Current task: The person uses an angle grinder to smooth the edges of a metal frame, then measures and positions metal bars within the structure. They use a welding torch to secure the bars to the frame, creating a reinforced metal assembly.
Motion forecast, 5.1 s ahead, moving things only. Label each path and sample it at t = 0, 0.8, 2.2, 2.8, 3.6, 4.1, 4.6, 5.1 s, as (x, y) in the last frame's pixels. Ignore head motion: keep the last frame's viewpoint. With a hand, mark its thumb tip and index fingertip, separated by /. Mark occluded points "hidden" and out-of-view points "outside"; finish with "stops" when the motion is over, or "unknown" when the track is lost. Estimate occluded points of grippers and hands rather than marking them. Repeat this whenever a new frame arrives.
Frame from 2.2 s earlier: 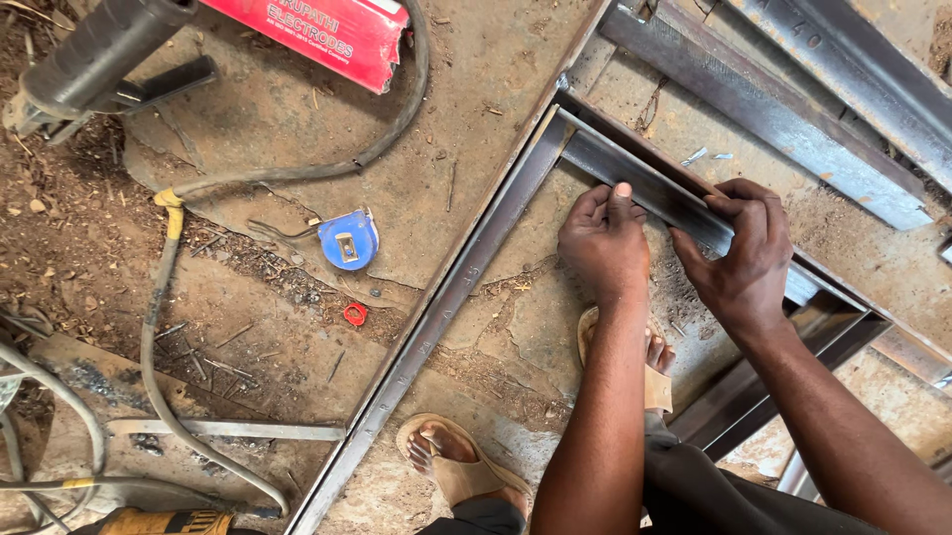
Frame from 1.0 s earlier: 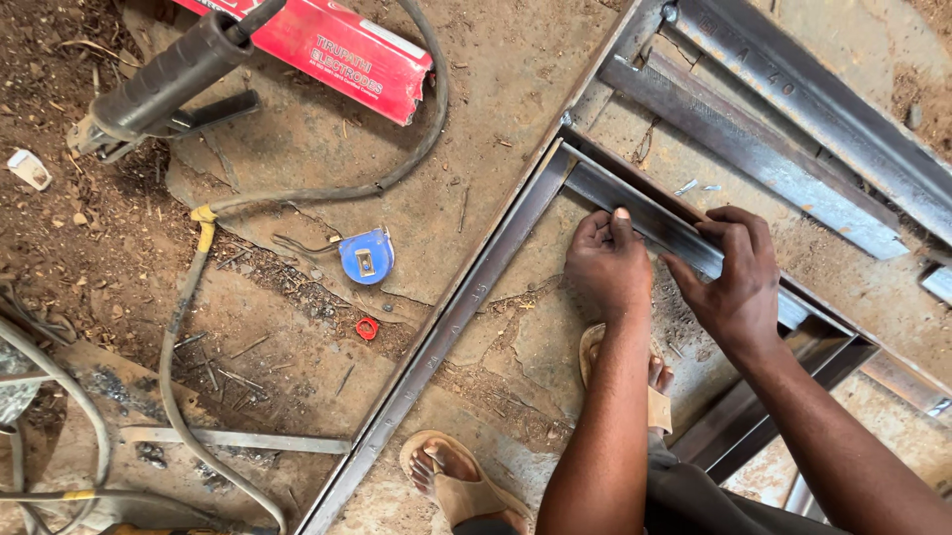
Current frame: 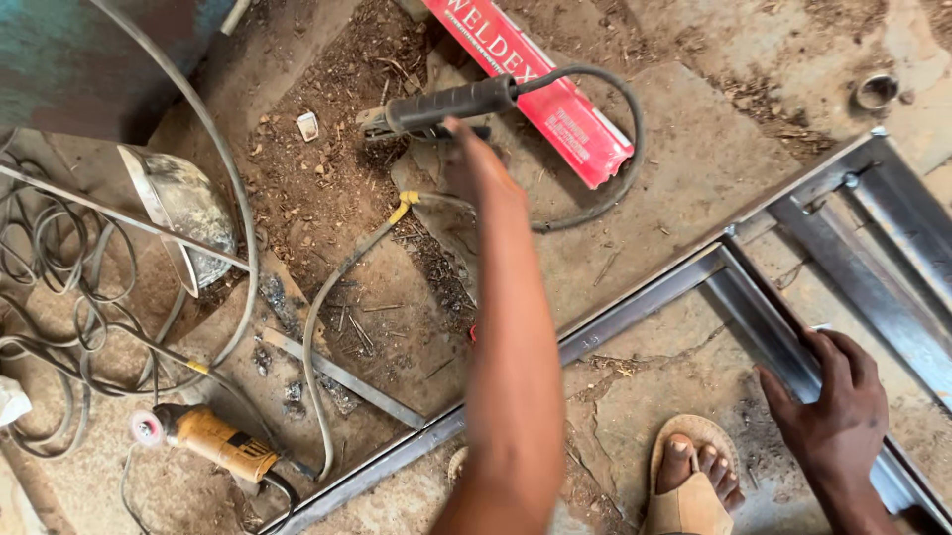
welding electrode holder with cable: (434, 110) (542, 265) (638, 324) (615, 319) (645, 323) stops
short steel angle crossbar: (811, 379) (804, 387) (823, 393) (824, 393) (828, 389) (825, 389) stops
left hand: (449, 114)/(480, 136) (553, 333)/(525, 292) (636, 383)/(604, 345) (620, 376)/(588, 353) (641, 375)/(611, 346) stops
right hand: (764, 371)/(811, 339) (767, 382)/(819, 363) (775, 378)/(817, 368) (772, 378)/(816, 373) (777, 372)/(812, 364) (774, 371)/(808, 360) (774, 372)/(809, 362) (765, 366)/(800, 363)

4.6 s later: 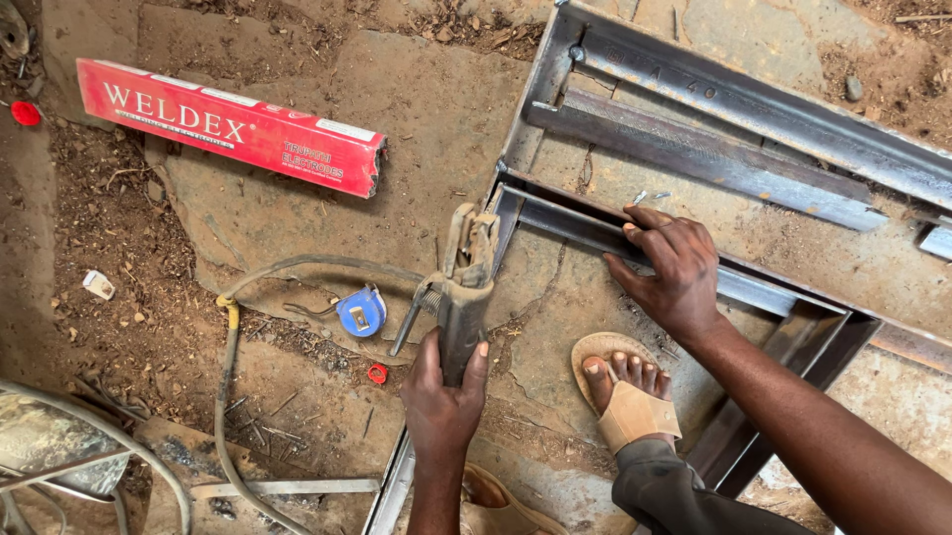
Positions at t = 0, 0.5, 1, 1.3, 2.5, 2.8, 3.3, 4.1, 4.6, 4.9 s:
right hand: (612, 259)/(630, 235) (605, 256)/(626, 239) (604, 256)/(624, 237) (604, 255)/(625, 237) (603, 253)/(622, 230) (599, 254)/(617, 235) (608, 267)/(616, 231) (598, 251)/(619, 231) (598, 254)/(616, 235) (593, 255)/(611, 229)

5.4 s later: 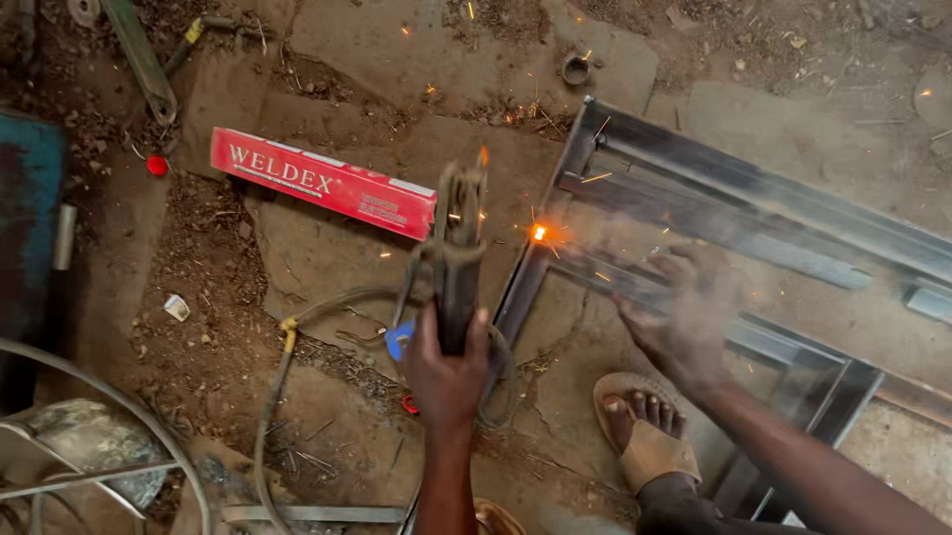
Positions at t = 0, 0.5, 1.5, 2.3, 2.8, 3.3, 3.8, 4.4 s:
welding electrode holder with cable: (457, 256) (893, 334) outside outside outside stops
short steel angle crossbar: (669, 302) (684, 315) stops
long steel angle bar: (773, 446) (773, 446) (773, 446) (773, 446) (773, 446) (841, 500) (840, 504) (823, 506)
left hand: (484, 310)/(442, 296) (832, 414)/(803, 370) (755, 307)/(756, 289) (730, 233)/(716, 211) (865, 441)/(840, 435) (836, 458)/(802, 443) (841, 452)/(803, 439) (827, 440)/(793, 432)
right hand: (621, 289)/(659, 260) (806, 393)/(799, 368) outside outside (852, 522)/(882, 499) (800, 473)/(810, 472) (801, 464)/(810, 469) (789, 470)/(804, 464)

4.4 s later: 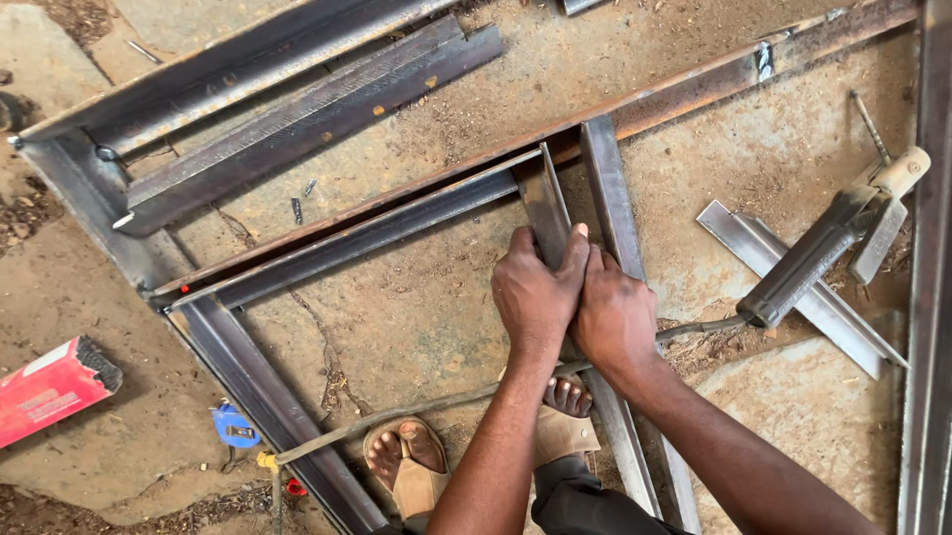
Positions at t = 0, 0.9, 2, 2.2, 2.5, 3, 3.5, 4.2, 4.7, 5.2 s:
short steel angle crossbar: (364, 230) (364, 230) (364, 230) (364, 230) (364, 230) (373, 238) (382, 247) (399, 234) (393, 239) (389, 230)
long steel angle bar: (588, 327) (589, 331) (591, 333) (590, 332) (589, 328) (596, 330) (595, 330) (609, 311) (596, 313) (601, 308)
left hand: (577, 235)/(551, 249) (581, 234)/(551, 245) (588, 235)/(545, 243) (586, 234)/(544, 246) (572, 248)/(551, 258) (365, 225)/(394, 250) (374, 231)/(380, 255) (379, 224)/(384, 242) (385, 223)/(381, 243) (415, 204)/(377, 229)
right hand: (579, 284)/(591, 263) (578, 285)/(594, 270) (550, 156)/(545, 144) (551, 152)/(542, 139) (576, 230)/(590, 203) (544, 265)/(590, 253) (541, 277)/(585, 268) (559, 277)/(604, 271) (552, 272)/(596, 260) (557, 263)/(602, 248)

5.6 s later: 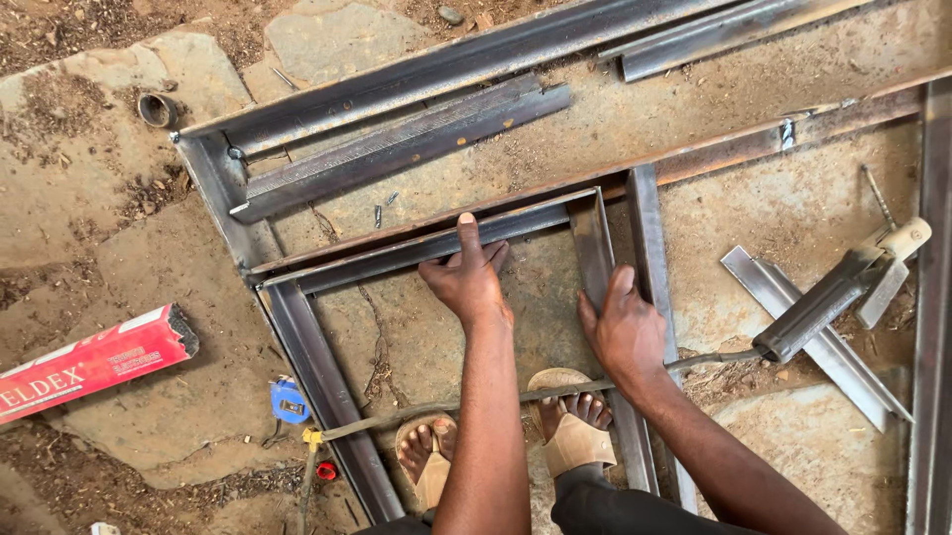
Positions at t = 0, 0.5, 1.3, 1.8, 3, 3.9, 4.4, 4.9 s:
short steel angle crossbar: (434, 245) (431, 232) (434, 229) (431, 232) (426, 221) stops
long steel angle bar: (614, 345) (615, 338) (614, 332) (613, 334) (615, 327) (613, 329) (611, 325) (613, 333)
left hand: (465, 224)/(434, 242) (465, 212)/(429, 233) (467, 209)/(432, 234) (462, 212)/(427, 238) (612, 293)/(593, 268) (621, 276)/(593, 266) (623, 272)/(593, 264) (625, 275)/(591, 258)
right hand: (582, 295)/(621, 282) (585, 295)/(627, 271) (570, 252)/(614, 240) (568, 253)/(610, 244) (623, 298)/(623, 238) (599, 168)/(593, 166) (604, 156)/(600, 165) (577, 209)/(580, 188)

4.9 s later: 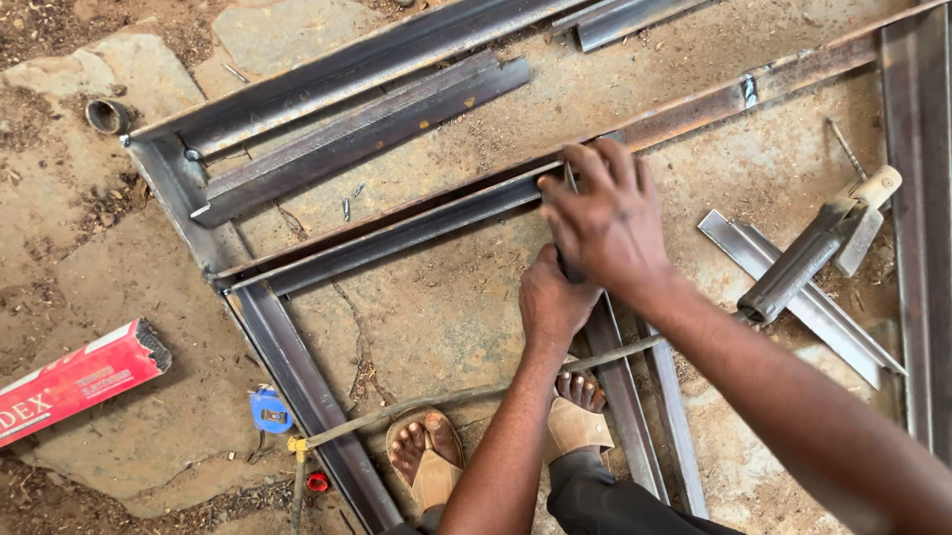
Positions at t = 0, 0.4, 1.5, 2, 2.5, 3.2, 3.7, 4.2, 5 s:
welding electrode holder with cable: (821, 244) (821, 244) (824, 252) (870, 224) (663, 228) (650, 231) (653, 238) (650, 231) (647, 228)
right hand: (551, 210)/(552, 188) (547, 238)/(546, 195) (852, 228)/(833, 236) (909, 253)/(853, 208) (638, 300)/(699, 217) (621, 308)/(686, 216) (618, 304)/(664, 228) (617, 300)/(684, 215) (614, 297)/(680, 219)

